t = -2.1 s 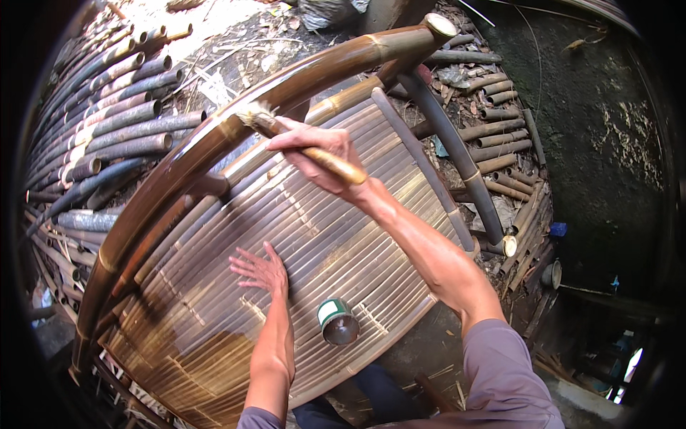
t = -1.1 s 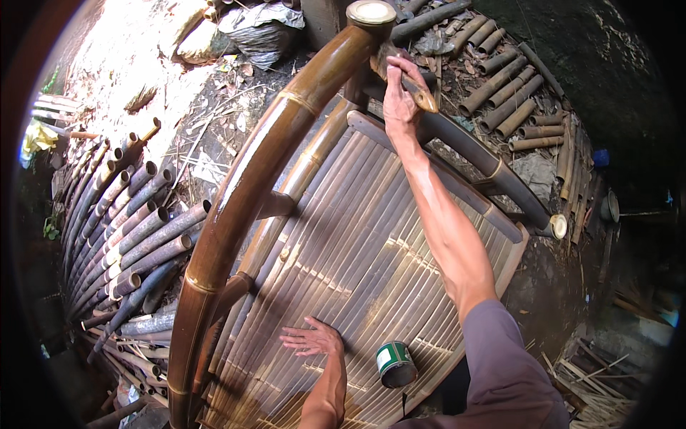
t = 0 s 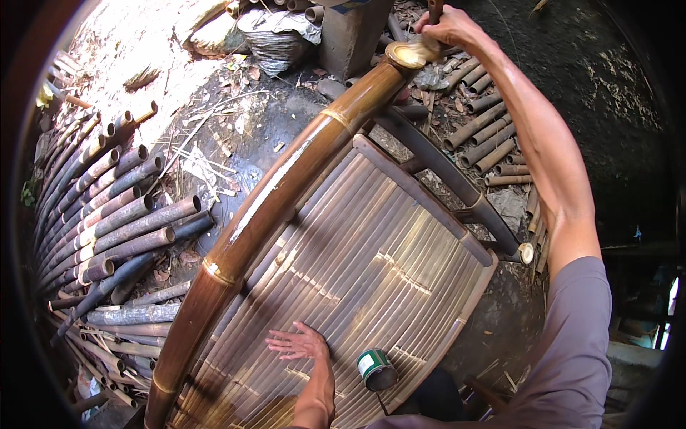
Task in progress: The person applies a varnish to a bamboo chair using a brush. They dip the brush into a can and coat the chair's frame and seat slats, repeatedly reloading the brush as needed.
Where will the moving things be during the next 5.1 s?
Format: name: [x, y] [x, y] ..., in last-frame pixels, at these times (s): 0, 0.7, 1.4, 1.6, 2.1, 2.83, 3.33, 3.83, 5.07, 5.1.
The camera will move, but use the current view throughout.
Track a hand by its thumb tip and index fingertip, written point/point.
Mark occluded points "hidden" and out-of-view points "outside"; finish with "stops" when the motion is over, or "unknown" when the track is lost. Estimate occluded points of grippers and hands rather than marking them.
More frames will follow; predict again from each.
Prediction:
wooden-handled paintbrush: [431, 27] [458, 46] [400, 122] [384, 130] [353, 128] [393, 141] [355, 182] [335, 197] [327, 209] [324, 212]
right hand: [427, 35]/[422, 32] [441, 35]/[433, 26] [405, 108]/[404, 102] [379, 123]/[376, 119] [352, 130]/[347, 126] [399, 130]/[404, 112] [371, 165]/[360, 158] [328, 194]/[327, 173] [316, 204]/[314, 195] [315, 206]/[315, 197]

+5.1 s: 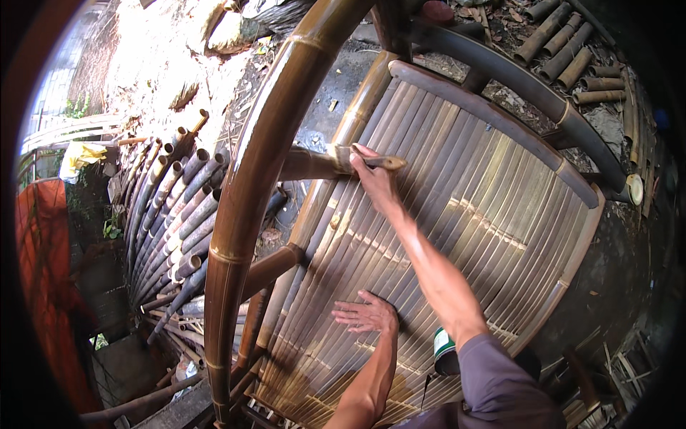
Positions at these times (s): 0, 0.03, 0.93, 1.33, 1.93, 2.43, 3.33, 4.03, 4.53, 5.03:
wooden-handled paintbrush: [367, 161] [367, 165] [357, 179] [380, 103] [373, 136] [325, 212] [346, 201] [359, 182] [378, 61] [341, 218]
right hand: [348, 159]/[349, 149] [351, 161]/[354, 151] [339, 171]/[345, 153] [373, 99]/[369, 99] [364, 132]/[359, 131] [320, 207]/[314, 205] [336, 203]/[331, 188] [346, 179]/[342, 175] [373, 65]/[369, 65] [329, 219]/[326, 212]

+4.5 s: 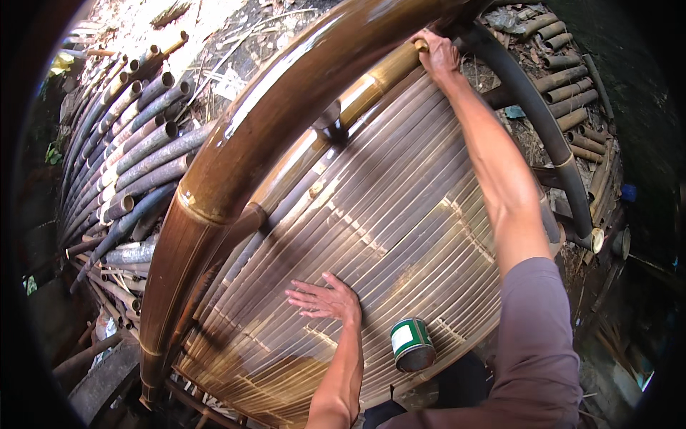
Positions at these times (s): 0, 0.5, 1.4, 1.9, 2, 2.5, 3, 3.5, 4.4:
wooden-handled paintbrush: [422, 42] [327, 186] [291, 219] [387, 131] [435, 74] [436, 53] [496, 313] [437, 391] [448, 388]
right hand: [415, 42]/[411, 40] [313, 183]/[310, 174] [289, 214]/[282, 220] [392, 132]/[379, 133] [427, 102]/[412, 99] [423, 54]/[416, 47] [473, 317]/[478, 288] [421, 397]/[428, 377] [437, 391]/[445, 377]

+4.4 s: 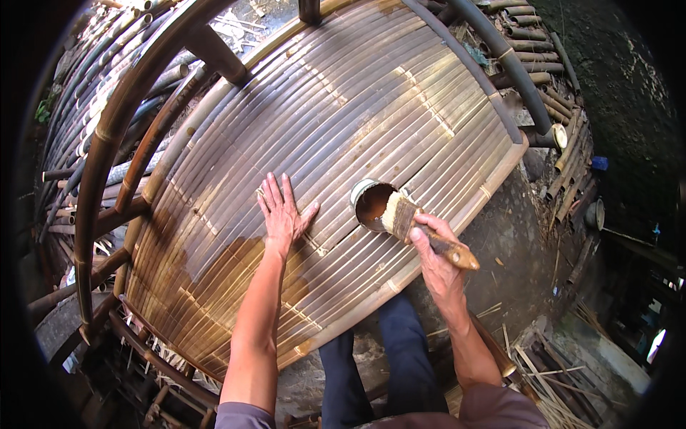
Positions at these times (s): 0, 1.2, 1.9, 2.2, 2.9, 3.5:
wooden-handled paintbrush: [427, 231] [387, 221] [442, 197] [218, 180] [160, 184] [170, 146]
left hand: [317, 204]/[281, 174] [323, 206]/[283, 172] [267, 207]/[247, 184] [278, 190]/[251, 170] [289, 187]/[265, 161] [287, 193]/[265, 167]
right hand: [414, 233]/[421, 217] [377, 216]/[377, 204] [473, 200]/[453, 188] [205, 176]/[207, 169] [159, 181]/[156, 183] [161, 145]/[156, 146]

